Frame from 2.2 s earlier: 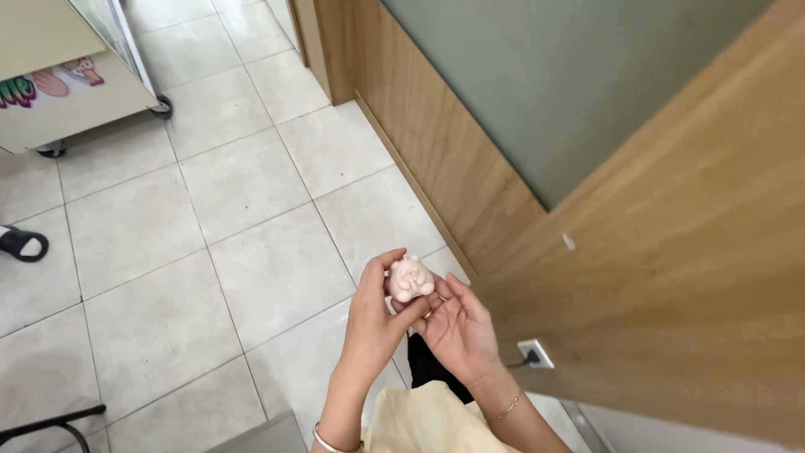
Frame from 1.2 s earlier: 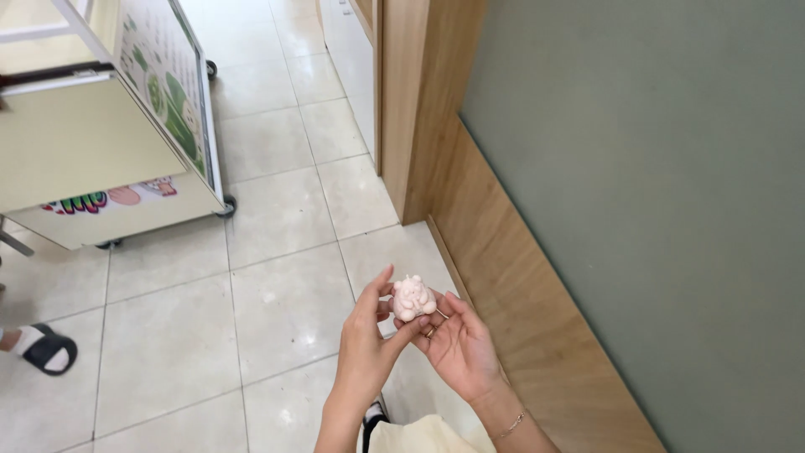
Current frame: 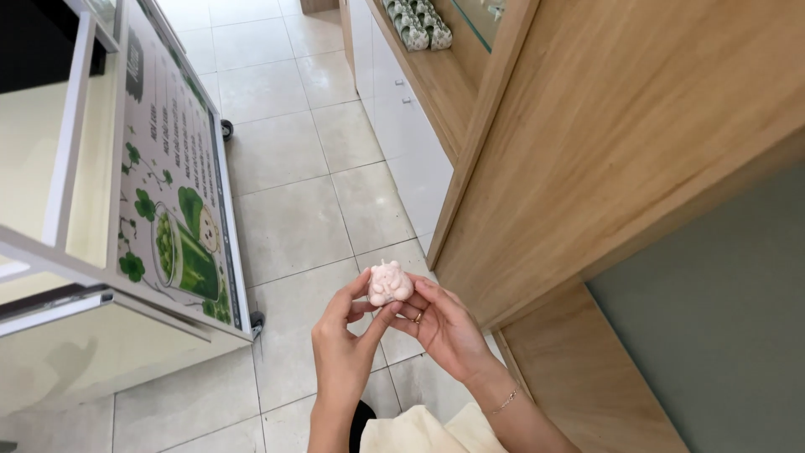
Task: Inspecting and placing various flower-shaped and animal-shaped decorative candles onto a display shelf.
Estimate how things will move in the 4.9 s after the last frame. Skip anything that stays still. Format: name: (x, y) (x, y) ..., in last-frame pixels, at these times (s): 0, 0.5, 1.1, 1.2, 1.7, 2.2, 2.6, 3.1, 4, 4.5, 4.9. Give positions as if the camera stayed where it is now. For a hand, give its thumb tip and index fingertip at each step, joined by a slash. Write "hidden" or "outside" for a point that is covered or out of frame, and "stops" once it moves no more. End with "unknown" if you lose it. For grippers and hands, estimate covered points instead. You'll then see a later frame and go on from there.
pale pink animal-shaped candle: (389, 283) (310, 104) outside outside outside outside outside outside outside outside hidden
left hand: (394, 305)/(367, 271) (314, 128)/(304, 102) outside outside outside outside outside outside outside outside outside
right hand: (425, 280)/(392, 274) (346, 123)/(329, 116) outside outside outside outside outside outside outside outside outside

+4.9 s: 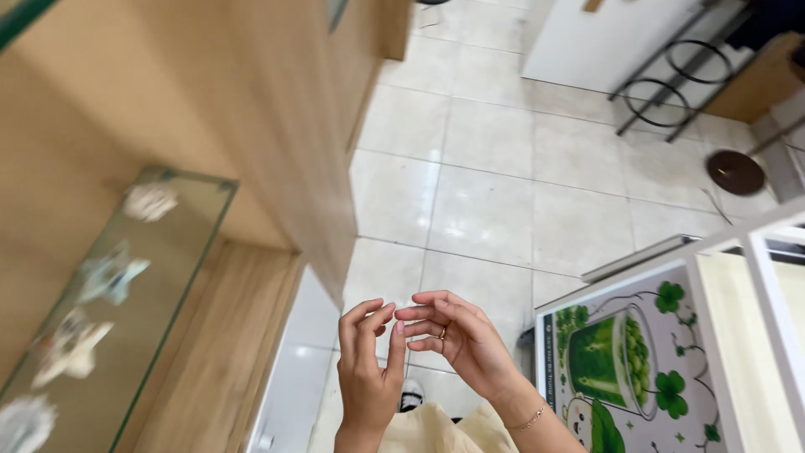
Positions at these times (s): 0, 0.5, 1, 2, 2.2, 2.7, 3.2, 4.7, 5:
left hand: (399, 328)/(391, 308) (468, 236)/(468, 212) (466, 156)/(471, 130) (482, 69)/(474, 56) (489, 28)/(479, 18) outside outside outside outside
right hand: (444, 299)/(417, 300) (507, 231)/(486, 226) (497, 155)/(483, 150) (511, 59)/(500, 60) (514, 21)/(504, 23) outside outside outside outside

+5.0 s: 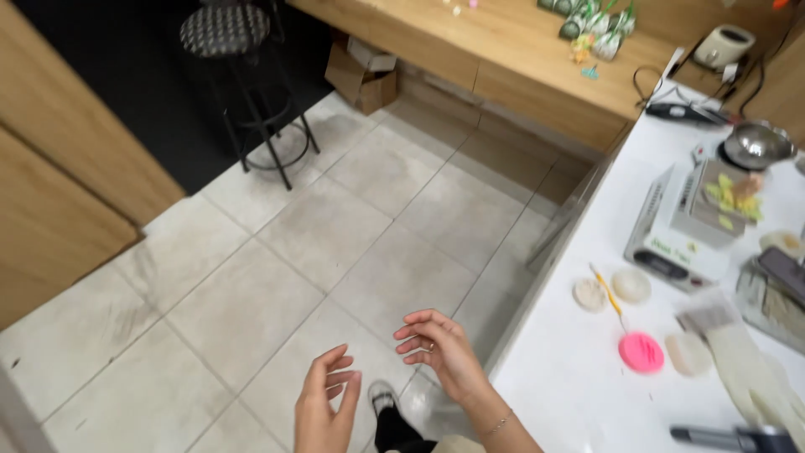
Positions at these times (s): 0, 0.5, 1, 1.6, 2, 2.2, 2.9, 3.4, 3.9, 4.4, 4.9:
round white flower-bud candle: hidden (437, 8) (437, 8) (437, 8) (437, 8) (437, 8) (437, 8) (422, 18) outside outside outside
left hand: (358, 370)/(345, 343) (356, 237)/(350, 222) (338, 126)/(339, 120) (369, 63)/(373, 58) (395, 22)/(396, 16) (408, 14)/(407, 8) (426, 8)/outside (419, 20)/(429, 9) outside outside outside
right hand: (424, 317)/(411, 317) (418, 196)/(408, 196) (395, 107)/(388, 108) (427, 65)/(422, 65) (455, 21)/(450, 22) (462, 15)/(456, 16) outside outside outside outside outside

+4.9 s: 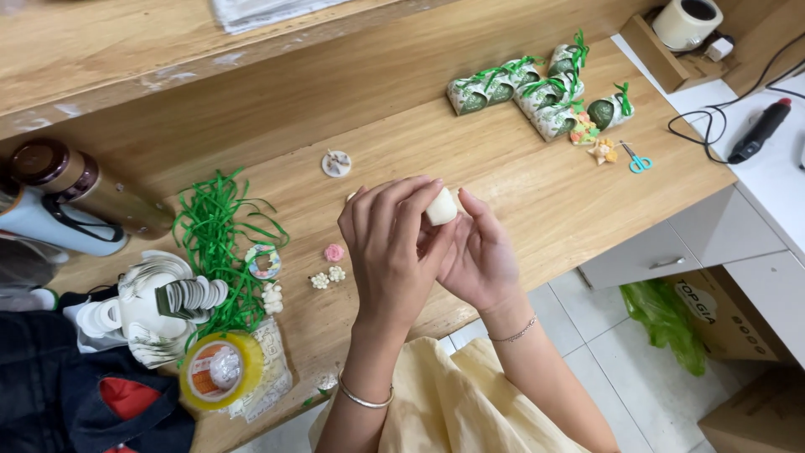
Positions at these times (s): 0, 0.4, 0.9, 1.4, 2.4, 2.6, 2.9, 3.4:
round white flower-bud candle: (439, 206) (448, 219) (441, 226) (439, 218) (448, 207) (448, 206) (469, 215) (532, 277)
left hand: (455, 219)/(437, 183) (472, 231)/(448, 196) (453, 236)/(448, 193) (446, 240)/(425, 190) (458, 265)/(440, 237) (457, 267)/(441, 241) (473, 258)/(447, 221) (553, 312)/(531, 260)
right hand: (469, 193)/(421, 196) (488, 209)/(422, 216) (467, 222)/(426, 224) (466, 215)/(427, 213) (476, 215)/(449, 183) (475, 218)/(456, 178) (507, 223)/(483, 189) (571, 269)/(517, 262)

